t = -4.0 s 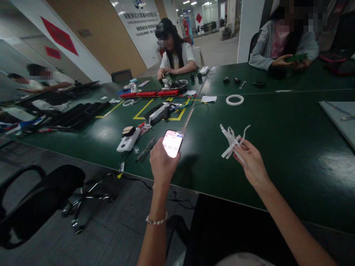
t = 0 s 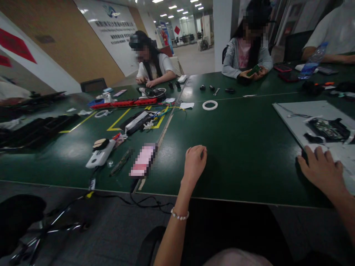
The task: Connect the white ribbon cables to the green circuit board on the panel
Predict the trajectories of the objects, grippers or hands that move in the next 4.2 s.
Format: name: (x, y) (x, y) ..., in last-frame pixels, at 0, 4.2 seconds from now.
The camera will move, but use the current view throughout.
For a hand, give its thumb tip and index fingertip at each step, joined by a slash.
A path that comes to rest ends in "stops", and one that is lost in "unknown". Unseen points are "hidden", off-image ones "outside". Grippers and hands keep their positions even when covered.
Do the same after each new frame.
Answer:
green circuit board in black bracket with wires: (327, 130) (271, 159)
left hand: (205, 150)/(208, 151) (287, 209)/(284, 197)
right hand: (299, 160)/(304, 150) (285, 157)/(284, 148)

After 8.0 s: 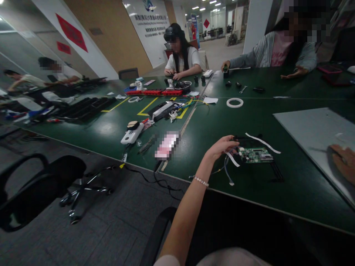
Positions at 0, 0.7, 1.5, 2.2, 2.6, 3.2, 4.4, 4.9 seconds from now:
large gray metal panel: (325, 148) (305, 158) (279, 165) (277, 170) stops
green circuit board in black bracket with wires: (256, 155) (245, 150) (231, 149) (244, 155) (264, 161) stops
white tape strip: hidden (291, 146) (265, 158) (290, 154) hidden hidden (296, 150) (301, 143)
left hand: (239, 144)/(239, 143) (229, 141)/(229, 138) (219, 138)/(220, 135) (232, 143)/(234, 140) (252, 147)/(253, 146) (246, 145)/(243, 142) (239, 152)/(239, 144) (283, 172)/(269, 155)
right hand: (334, 158)/(331, 148) (297, 165)/(288, 150) (279, 176)/(263, 165) (293, 175)/(280, 163) (321, 169)/(314, 156) (318, 167)/(313, 157) (284, 163)/(286, 159) (292, 154)/(296, 152)

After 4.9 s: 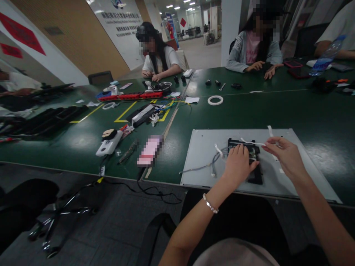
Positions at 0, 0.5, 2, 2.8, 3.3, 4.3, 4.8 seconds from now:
white tape strip: (271, 134) (271, 136) (282, 143) (273, 146) (249, 147) (227, 164) (244, 178)
left hand: (259, 162)/(247, 148) (260, 161)/(247, 148) (224, 136)/(224, 132) (218, 142)/(219, 144) (216, 146)/(217, 146) (216, 144)/(213, 137) (244, 175)/(246, 176)
right hand: (265, 145)/(268, 142) (263, 144)/(266, 142) (271, 158)/(271, 153) (263, 162)/(259, 155) (243, 165)/(237, 156) (228, 183)/(221, 173) (257, 189)/(243, 185)

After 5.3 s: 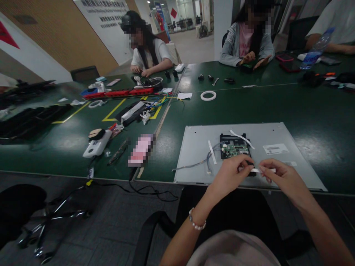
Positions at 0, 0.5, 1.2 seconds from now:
white tape strip: (260, 171) (253, 164) (254, 164)
left hand: (253, 169)/(255, 166) (243, 167)/(246, 162) (237, 166)/(236, 164)
right hand: (260, 168)/(258, 167) (257, 161)/(257, 157) (267, 163)/(267, 155)

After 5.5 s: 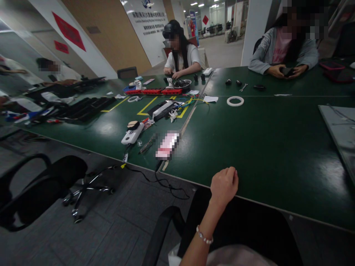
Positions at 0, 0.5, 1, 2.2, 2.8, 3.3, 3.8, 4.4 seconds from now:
green circuit board in black bracket with wires: hidden hidden (306, 130) (255, 143) stops
white tape strip: hidden hidden hidden hidden hidden (329, 132) (252, 143) (239, 150)
left hand: (235, 173)/(234, 176) (235, 173)/(234, 177) (234, 172)/(235, 174) (262, 146)/(253, 136) stops

